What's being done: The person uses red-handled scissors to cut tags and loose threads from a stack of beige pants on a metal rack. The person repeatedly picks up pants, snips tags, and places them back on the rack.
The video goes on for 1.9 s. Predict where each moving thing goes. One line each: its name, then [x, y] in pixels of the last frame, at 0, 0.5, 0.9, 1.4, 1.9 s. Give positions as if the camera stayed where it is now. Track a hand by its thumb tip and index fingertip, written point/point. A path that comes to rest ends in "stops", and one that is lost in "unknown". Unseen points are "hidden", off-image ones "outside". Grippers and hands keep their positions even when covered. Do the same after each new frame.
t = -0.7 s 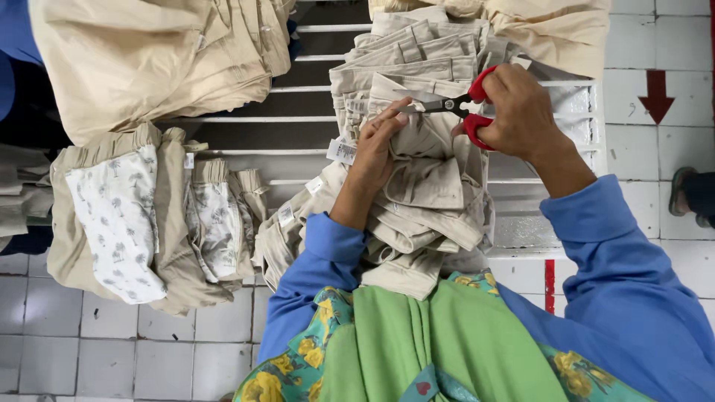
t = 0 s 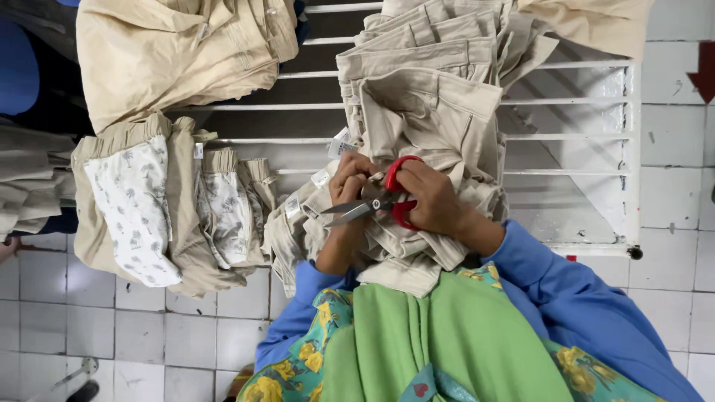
red-handled scissors: [381, 203] [429, 184] [433, 131] [457, 111] [490, 118]
beige pants: [430, 136] [440, 132] [430, 109] [428, 148] [436, 157]
left hand: [365, 175]/[380, 172] [400, 160]/[404, 145] [400, 132]/[397, 122] [418, 137]/[421, 125] [405, 135]/[423, 107]
right hand: [381, 196]/[388, 181] [398, 195]/[405, 174] [417, 142]/[424, 129] [437, 122]/[443, 114] [475, 140]/[508, 101]

